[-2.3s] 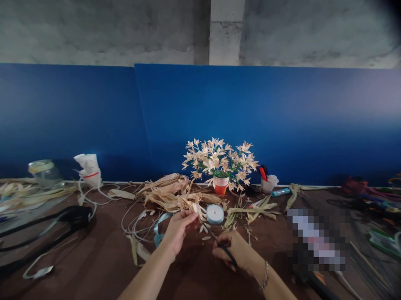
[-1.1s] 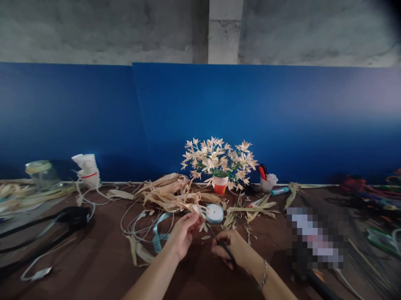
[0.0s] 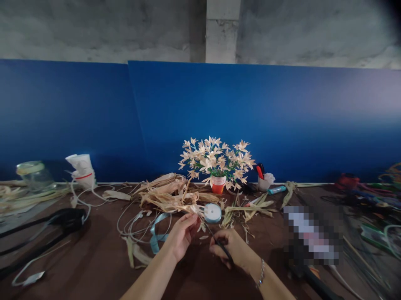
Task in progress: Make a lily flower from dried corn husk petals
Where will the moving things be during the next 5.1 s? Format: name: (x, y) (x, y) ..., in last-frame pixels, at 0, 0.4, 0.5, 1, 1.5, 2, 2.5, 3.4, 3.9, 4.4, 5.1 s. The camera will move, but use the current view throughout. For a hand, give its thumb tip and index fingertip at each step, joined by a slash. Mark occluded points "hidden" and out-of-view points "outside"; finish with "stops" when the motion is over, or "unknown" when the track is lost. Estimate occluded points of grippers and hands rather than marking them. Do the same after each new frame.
black-handled scissors: (217, 241) (217, 241) (216, 240) (217, 242) (217, 240) (216, 240) (217, 240) (218, 241) (209, 246) (203, 236) (213, 225)
left hand: (197, 216)/(194, 217) (197, 216)/(195, 217) (197, 216)/(195, 218) (194, 213)/(192, 213) (194, 212)/(191, 215) (197, 218)/(195, 220) (198, 221)/(196, 222) (189, 209)/(187, 210) (185, 209)/(183, 209) (194, 213)/(193, 216) (205, 224)/(205, 222)
right hand: (210, 248)/(212, 250) (209, 249)/(212, 250) (209, 248)/(211, 249) (210, 251)/(211, 252) (213, 249)/(214, 250) (212, 250)/(213, 251) (213, 252)/(214, 253) (214, 254)/(214, 253) (198, 253)/(201, 250) (191, 237)/(194, 238) (206, 224)/(206, 223)

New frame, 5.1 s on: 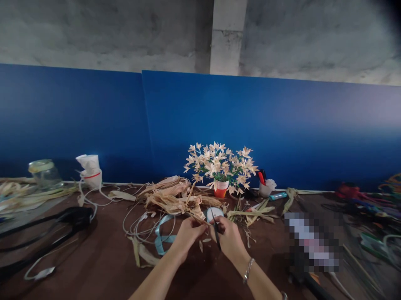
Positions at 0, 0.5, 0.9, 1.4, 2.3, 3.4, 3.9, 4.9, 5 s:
black-handled scissors: (216, 227) (223, 226) (218, 237) (212, 242) (212, 241) (219, 244) (220, 249) stops
left hand: (209, 226)/(209, 224) (213, 224)/(212, 228) (198, 212)/(195, 223) (193, 210)/(192, 218) (196, 211)/(195, 220) (199, 212)/(199, 221) (196, 210)/(194, 222) stops
right hand: (210, 227)/(210, 225) (216, 227)/(218, 237) (209, 241)/(211, 243) (204, 247)/(207, 251) (204, 243)/(208, 251) (212, 251)/(217, 256) (212, 256)/(215, 259) stops

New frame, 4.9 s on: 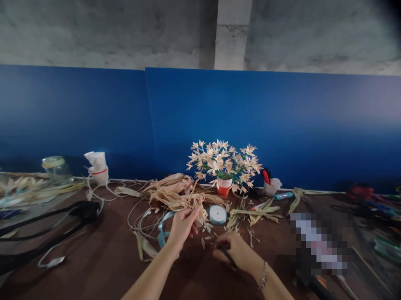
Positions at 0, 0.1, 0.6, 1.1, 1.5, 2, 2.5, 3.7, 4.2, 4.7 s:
black-handled scissors: (222, 247) (222, 246) (221, 244) (220, 245) (218, 243) (216, 242) (216, 242) (223, 243) (223, 242) (229, 233)
right hand: (215, 253)/(218, 258) (214, 253)/(217, 257) (214, 250)/(216, 252) (211, 248)/(213, 251) (211, 248)/(213, 251) (209, 247)/(211, 251) (206, 247)/(210, 251) (218, 252)/(219, 255) (218, 252)/(219, 255) (221, 237)/(223, 240)

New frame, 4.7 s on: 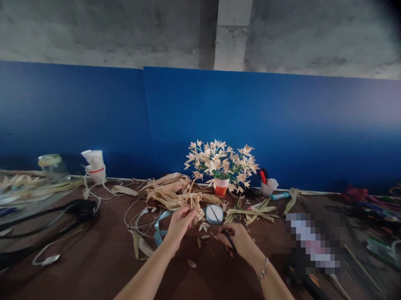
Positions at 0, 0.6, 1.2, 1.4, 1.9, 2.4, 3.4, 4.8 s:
black-handled scissors: (224, 232) (221, 230) (219, 229) (223, 227) (223, 224) (214, 241) stops
small corn husk strip: (197, 212) (208, 223) (207, 222) (209, 225) (209, 222) (199, 212) (199, 213) (199, 215)
left hand: (198, 210)/(199, 214) (210, 225)/(212, 227) (209, 220)/(206, 227) (214, 226)/(213, 229) (212, 221)/(211, 228) (197, 209)/(195, 215) (200, 212)/(200, 218) (200, 213)/(199, 220)
right hand: (216, 236)/(219, 239) (213, 235)/(215, 239) (211, 232)/(211, 233) (215, 227)/(215, 236) (216, 224)/(218, 234) (207, 247)/(207, 249) (207, 242)/(210, 247) (209, 244)/(215, 252)

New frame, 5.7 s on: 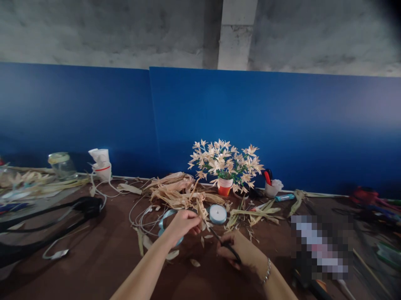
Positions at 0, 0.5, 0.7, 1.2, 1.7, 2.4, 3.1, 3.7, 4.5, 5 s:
black-handled scissors: (222, 242) (222, 243) (222, 243) (222, 243) (220, 244) (223, 244) (221, 242) (220, 241) (220, 241) (229, 230)
small corn husk strip: (202, 218) (202, 217) (203, 217) (200, 215) (201, 214) (201, 214) (201, 213) (204, 214) (205, 217) (192, 207)
left hand: (202, 219)/(202, 227) (202, 222)/(202, 228) (202, 220)/(203, 225) (199, 215)/(199, 220) (198, 213)/(198, 219) (200, 214)/(201, 219) (200, 211)/(200, 215) (201, 212)/(202, 213) (203, 214)/(203, 216) (194, 207)/(195, 212)
right hand: (218, 252)/(220, 257) (219, 253)/(220, 257) (219, 251)/(219, 256) (217, 253)/(218, 254) (216, 254)/(216, 255) (219, 253)/(219, 256) (217, 251)/(218, 254) (216, 249)/(216, 251) (214, 248)/(214, 250) (222, 234)/(225, 232)

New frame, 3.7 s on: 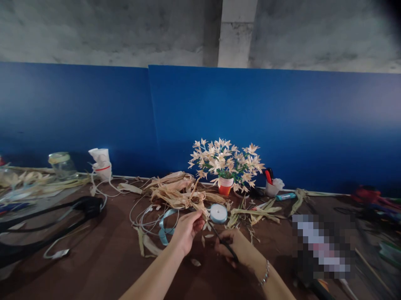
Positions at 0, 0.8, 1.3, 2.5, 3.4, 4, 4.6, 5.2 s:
black-handled scissors: (221, 241) (220, 240) (230, 229) (230, 229) (230, 228) (228, 228) (227, 227) (226, 231)
small corn husk strip: (204, 213) (205, 216) (193, 207) hidden hidden hidden hidden hidden
broad pale corn husk piece: (152, 247) (152, 247) (152, 247) (152, 247) (152, 247) (152, 247) (174, 256) (167, 210)
left hand: (202, 211)/(203, 213) (204, 214)/(204, 216) (195, 206)/(195, 211) (198, 229)/(203, 228) (186, 209)/(195, 201) (183, 202)/(185, 205) (174, 253)/(175, 250) (176, 205)/(173, 209)
right hand: (217, 249)/(217, 250) (215, 248)/(215, 250) (223, 234)/(226, 231) (229, 230)/(231, 234) (228, 229)/(229, 230) (227, 232)/(228, 232) (226, 232)/(228, 235) (218, 231)/(220, 233)

